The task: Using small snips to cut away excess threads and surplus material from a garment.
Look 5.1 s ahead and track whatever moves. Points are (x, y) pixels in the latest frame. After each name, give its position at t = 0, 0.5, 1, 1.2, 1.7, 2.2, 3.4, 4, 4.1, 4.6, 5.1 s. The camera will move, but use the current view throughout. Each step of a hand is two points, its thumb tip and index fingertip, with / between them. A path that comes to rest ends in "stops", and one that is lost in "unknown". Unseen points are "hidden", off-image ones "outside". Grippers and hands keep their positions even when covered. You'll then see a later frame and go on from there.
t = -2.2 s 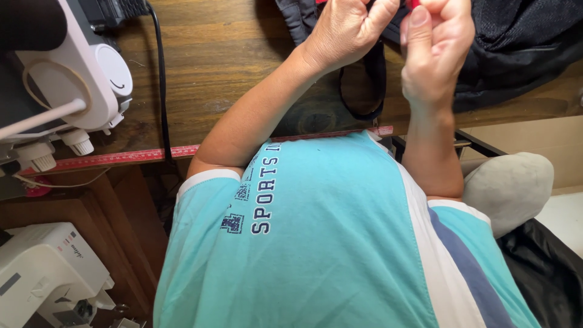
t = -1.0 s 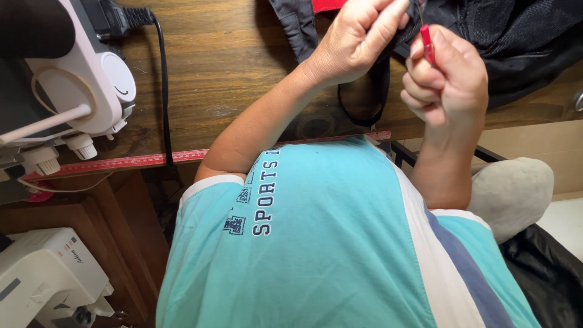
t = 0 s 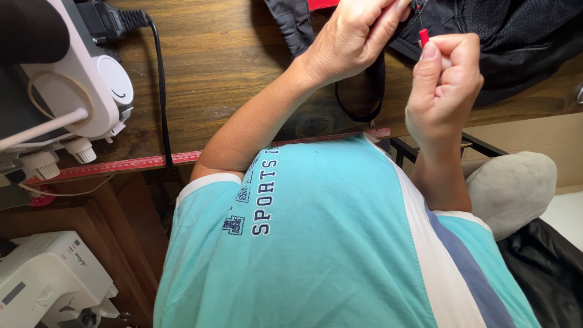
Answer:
red-handled seam ripper: (424, 36) (425, 38) (430, 42) (464, 31) (404, 47) (407, 86) (404, 95) (406, 104) (415, 86) (421, 43) (420, 25)
black jacket with red lining: (497, 38) (498, 37) (505, 40) (515, 40) (481, 43) (483, 47) (458, 49) (450, 51) (452, 52) (463, 48) (464, 28)
left hand: (402, 7)/(398, 19) (404, 8)/(400, 20) (412, 13)/(402, 22) (412, 12)/(400, 23) (390, 49)/(363, 54) (383, 89)/(371, 92) (374, 106)/(353, 110) (376, 87)/(356, 111) (374, 79)/(366, 109) (361, 63)/(371, 83) (360, 38)/(381, 56)
right hand: (433, 45)/(429, 55) (435, 44)/(431, 54) (441, 40)/(434, 51) (465, 34)/(454, 37) (382, 43)/(389, 53) (380, 75)/(387, 77) (377, 91)/(389, 109) (374, 98)/(395, 112) (377, 88)/(384, 108) (384, 57)/(386, 72) (390, 43)/(398, 38)

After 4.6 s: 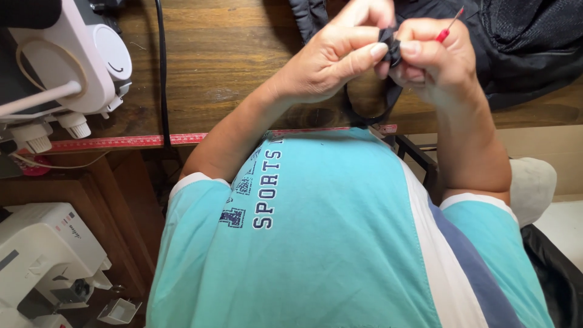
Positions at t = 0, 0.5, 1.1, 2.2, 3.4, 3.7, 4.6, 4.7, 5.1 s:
red-handled seam ripper: (444, 35) (445, 14) (426, 44) (420, 35) (422, 35) (416, 31) (422, 28) (419, 30) (426, 17)
black jacket with red lining: (490, 44) (495, 21) (505, 20) (509, 17) (511, 14) (518, 21) (522, 25) stops
left hand: (379, 52)/(386, 74) (381, 22)/(400, 45) (388, 19)/(398, 44) (395, 17)/(398, 44) (405, 20)/(404, 42) (401, 16)/(400, 39) (408, 21)/(391, 40) (406, 19)/(399, 38) (406, 30)/(397, 40)
right hand: (402, 46)/(402, 63) (411, 32)/(419, 27) (422, 50)/(440, 47) (414, 36)/(430, 42) (419, 37)/(434, 51) (412, 33)/(423, 47) (409, 34)/(433, 39) (409, 37)/(430, 42) (403, 23)/(414, 38)

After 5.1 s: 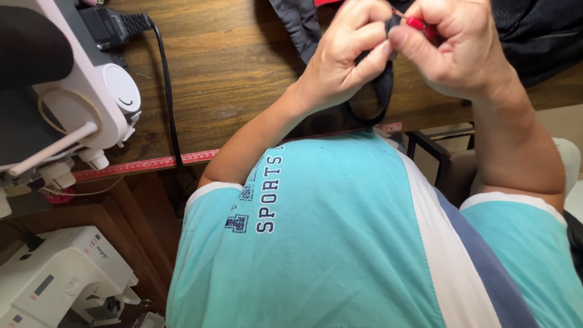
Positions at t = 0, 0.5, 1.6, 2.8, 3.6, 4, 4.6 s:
red-handled seam ripper: (414, 23) (399, 40) (433, 20) (441, 37) (428, 47) (428, 47) (425, 51)
black jacket with red lining: (512, 29) (498, 32) (470, 42) (429, 26) (501, 23) (500, 23) (512, 28)
left hand: (393, 42)/(387, 51) (388, 48)/(366, 70) (366, 37)/(364, 78) (386, 33)/(375, 47) (395, 34)/(388, 41) (395, 33)/(393, 38) (405, 38)/(403, 39)
right hand: (392, 30)/(405, 43) (388, 48)/(388, 49) (407, 26)/(401, 63) (451, 28)/(440, 39) (440, 44)/(443, 59) (440, 43)/(443, 58) (428, 45)/(421, 57)

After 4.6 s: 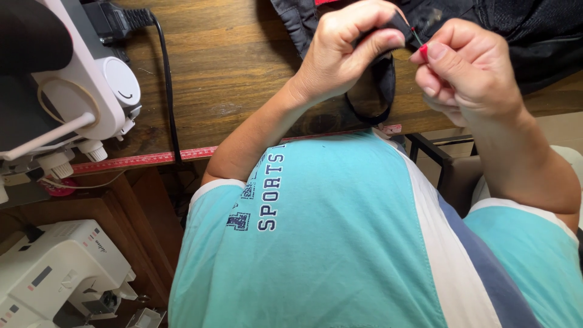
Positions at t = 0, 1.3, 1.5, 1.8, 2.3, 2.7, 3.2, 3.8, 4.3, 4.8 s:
red-handled seam ripper: (424, 51) (455, 10) (450, 12) (444, 16) (458, 2) (450, 19) (463, 7) (478, 20) (490, 30) (469, 19)
black jacket with red lining: (510, 27) (522, 41) (525, 38) (527, 41) (538, 41) (550, 43) (541, 39) (490, 41) (554, 50) (513, 45)
left hand: (404, 37)/(402, 38) (397, 35)/(386, 31) (396, 35)/(397, 41) (408, 51)/(401, 70) (402, 43)/(414, 61) (411, 30)/(395, 32) (389, 30)/(399, 34) (402, 34)/(419, 39) (405, 33)/(418, 50) (387, 20)/(390, 3)
right hand: (427, 45)/(421, 57) outside/(426, 27) unknown

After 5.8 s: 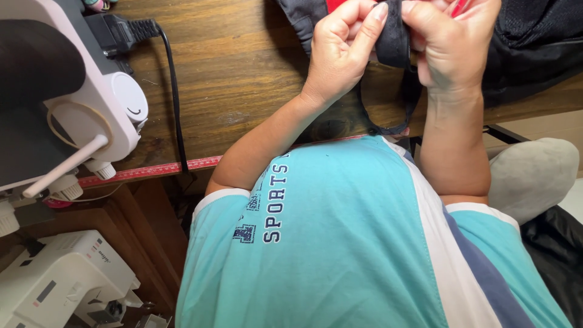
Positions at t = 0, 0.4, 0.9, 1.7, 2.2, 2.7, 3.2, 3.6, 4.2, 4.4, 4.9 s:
red-handled seam ripper: (459, 7) (467, 7) (439, 31) (425, 29) (463, 8) (455, 34) (446, 64) (464, 39) (475, 48) (454, 80) (426, 61)
black jacket with red lining: (506, 41) (513, 40) (505, 42) (510, 43) (524, 45) (483, 40) (517, 52) (516, 50) (537, 54) (513, 46) (511, 51)
left hand: (382, 15)/(383, 29) (385, 16)/(385, 20) (387, 19)/(390, 7) (394, 18)/(398, 6) (396, 17)/(392, 34) (384, 10)/(394, 22) (398, 24)/(405, 31) (400, 22)/(400, 20) (420, 47)/(414, 46) (409, 37)/(408, 37) (415, 36)/(409, 39)
right hand: (402, 2)/(447, 19) (408, 7)/outside (403, 9)/(406, 9) (415, 17)/(411, 14) outside/(458, 20) (526, 80)/(535, 80) (419, 19)/(417, 24) (434, 20)/(430, 27) (439, 25)/(443, 32) (469, 63)/(427, 79) (437, 55)/(415, 69)

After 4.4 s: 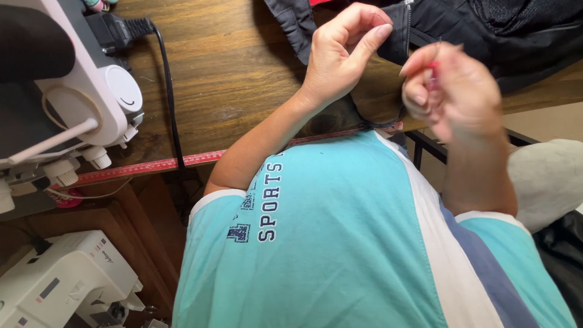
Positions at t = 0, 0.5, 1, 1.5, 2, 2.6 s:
red-handled seam ripper: (434, 69) (408, 54) (415, 50) (454, 26) (447, 12) hidden
black jacket with red lining: (487, 32) (485, 38) (489, 36) (513, 37) (515, 32) (525, 28)
left hand: (387, 29)/(386, 30) (392, 28)/(388, 32) (397, 24)/(394, 29) (402, 36)/(401, 39) (381, 27)/(374, 5) (390, 6)/(380, 14)
right hand: (446, 52)/(408, 71) (417, 47)/(399, 62) (425, 47)/(409, 58) (465, 23)/(442, 36) (419, 18)/(423, 17) outside/(444, 12)

